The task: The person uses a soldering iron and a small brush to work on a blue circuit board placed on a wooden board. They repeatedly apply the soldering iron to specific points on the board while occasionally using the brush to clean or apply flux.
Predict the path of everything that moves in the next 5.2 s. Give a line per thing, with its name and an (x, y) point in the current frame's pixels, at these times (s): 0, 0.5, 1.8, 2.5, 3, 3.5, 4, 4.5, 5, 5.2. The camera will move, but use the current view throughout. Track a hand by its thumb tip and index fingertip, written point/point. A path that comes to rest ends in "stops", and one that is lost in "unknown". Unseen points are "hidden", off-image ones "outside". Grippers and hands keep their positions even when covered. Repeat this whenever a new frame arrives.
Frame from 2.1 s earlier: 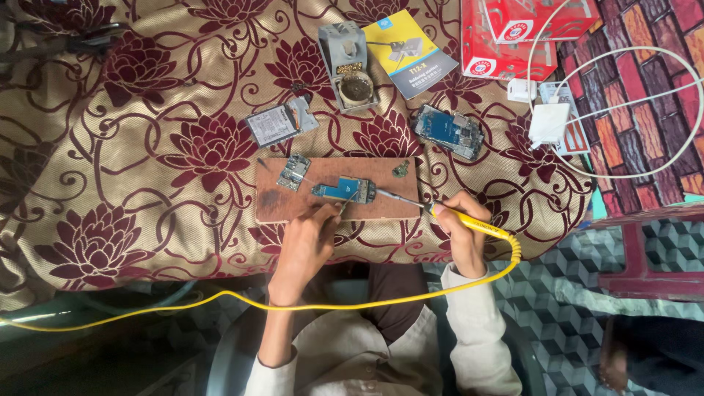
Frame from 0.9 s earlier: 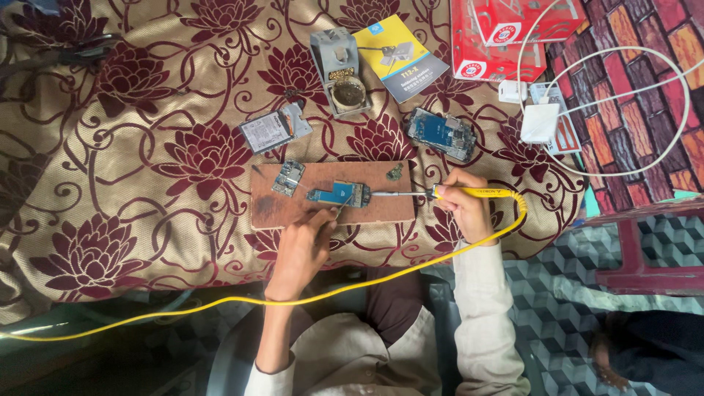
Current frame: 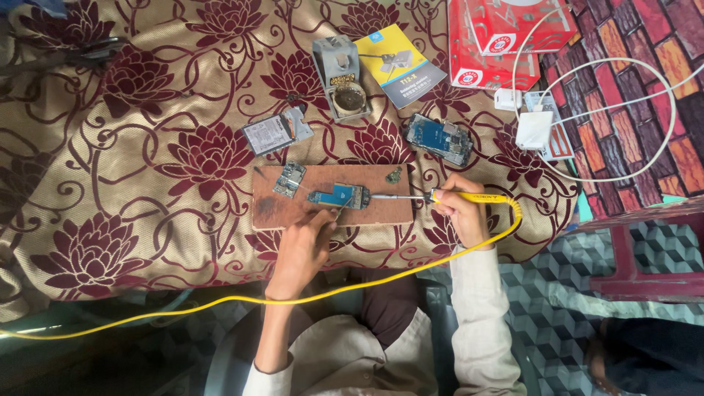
yellow soldering iron: (437, 197) (437, 199) (434, 203) (432, 206) (427, 212) (416, 229) (398, 236) (400, 234) (393, 239) (394, 238)
left hand: (331, 226)/(332, 218) (324, 225)/(331, 210) (331, 216)/(341, 202) (318, 222)/(335, 201) (314, 223)/(327, 203) (323, 226)/(330, 209) (328, 231)/(335, 210) stops
right hand: (441, 193)/(450, 204) (441, 195)/(448, 206) (437, 199)/(446, 209) (435, 202)/(444, 212) (425, 211)/(432, 218) (406, 224)/(412, 229) (390, 232)/(400, 240) (392, 229)/(401, 239) (386, 234)/(396, 241) (388, 236)/(398, 243)

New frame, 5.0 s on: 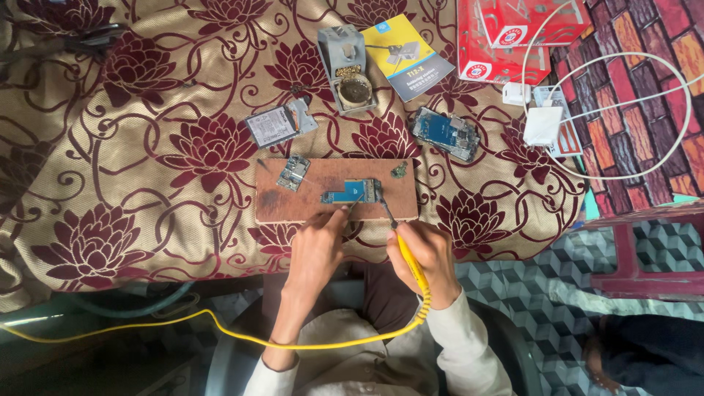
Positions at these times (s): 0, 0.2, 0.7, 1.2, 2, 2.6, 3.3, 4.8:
yellow soldering iron: (399, 238) (400, 237) (415, 233) (419, 233) (414, 234) (408, 240) (412, 241) (415, 240)
right hand: (392, 233)/(402, 240) (394, 235)/(404, 242) (406, 232)/(414, 236) stops

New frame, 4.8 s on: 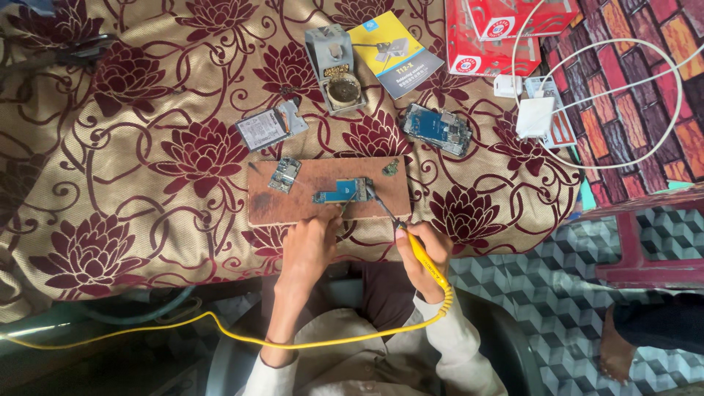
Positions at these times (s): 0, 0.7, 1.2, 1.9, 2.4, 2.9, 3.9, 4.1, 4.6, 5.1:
yellow soldering iron: (410, 235) (425, 234) (425, 237) (428, 239) (426, 245) (424, 242) stops
narrow blue circuit board with white keypad side: (343, 191) (347, 190) (349, 187) (354, 199) stops
small green-handled tool with thin metal tip: (341, 213) (335, 192) (339, 194) (338, 198) (340, 202) (345, 207) (344, 199) stops
left hand: (336, 219)/(338, 211) (346, 211)/(331, 185) (333, 202)/(331, 192) (324, 201)/(333, 175) (344, 208)/(346, 189) (327, 218)/(344, 191) (350, 220)/(356, 197) (352, 214)/(355, 199) (343, 211)/(347, 204) (345, 211)/(348, 201)
right hand: (400, 230)/(409, 233) (417, 231)/(424, 233) (415, 232)/(424, 235) (418, 231)/(426, 234) (419, 241)/(425, 246) (414, 235)/(420, 243) (415, 235)/(423, 240) (416, 233)/(424, 240) (416, 232)/(424, 238) (414, 234)/(421, 242)

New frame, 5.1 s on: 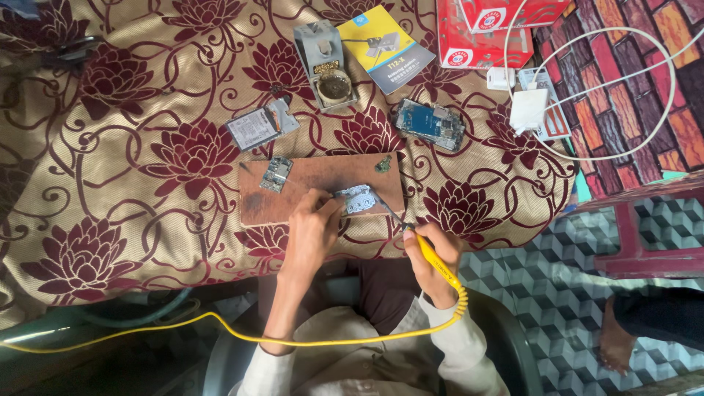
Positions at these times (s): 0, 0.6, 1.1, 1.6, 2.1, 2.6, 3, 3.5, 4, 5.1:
yellow soldering iron: (418, 236) (417, 237) (417, 238) (417, 239) (416, 239) (414, 239) (415, 238) (413, 237) (417, 240) (433, 227)
small green-handled tool with thin metal tip: (334, 197) (334, 196) (334, 196) (333, 197) (325, 208) (318, 201) (325, 204) (335, 274) (259, 383) (313, 198)
left hand: (339, 209)/(342, 199) (340, 208)/(343, 199) (340, 207)/(344, 198) (340, 208)/(342, 199) (329, 215)/(329, 201) (323, 206)/(315, 190) (326, 209)/(325, 204) (326, 285)/(325, 280) (267, 372)/(259, 356) (318, 201)/(320, 193)
right hand: (409, 230)/(415, 239) (407, 232)/(415, 240) (408, 233)/(415, 240) (406, 232)/(414, 242) (405, 233)/(414, 242) (404, 233)/(414, 243) (405, 233)/(413, 243) (403, 232)/(412, 239) (408, 236)/(417, 246) (424, 234)/(424, 232)

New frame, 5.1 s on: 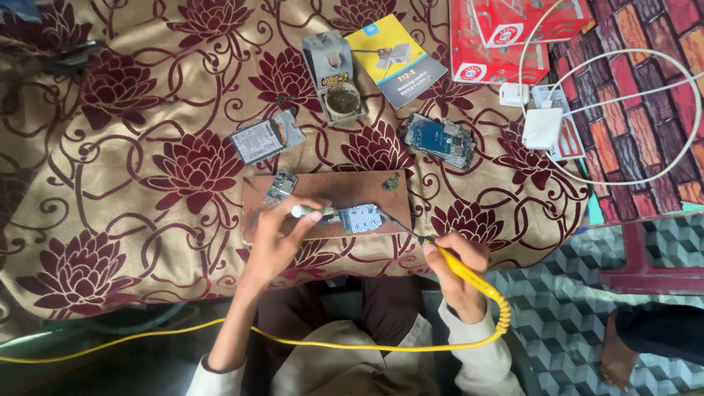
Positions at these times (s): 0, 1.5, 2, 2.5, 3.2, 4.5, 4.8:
small green-handled tool with thin metal tip: (313, 211) (320, 239) (333, 252) (335, 244) (337, 234) (321, 227) (316, 219)
left hand: (319, 215)/(321, 206) (329, 243)/(330, 230) (338, 256)/(339, 248) (332, 249)/(333, 224) (317, 244)/(341, 215) (335, 228)/(330, 213) (320, 221)/(312, 208)
right hand: (427, 253)/(426, 251) (417, 239)/(424, 242) (416, 239)/(423, 242) (413, 237)/(425, 243) (415, 239)/(427, 244) (416, 239)/(429, 244) (423, 238)/(432, 244)

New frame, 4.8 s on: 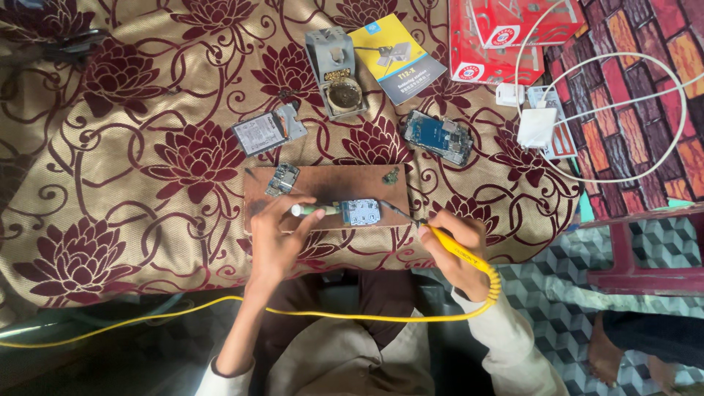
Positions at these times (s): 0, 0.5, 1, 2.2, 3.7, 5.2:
left hand: (321, 212)/(313, 199) (318, 213)/(314, 203) (319, 216)/(318, 207) stops

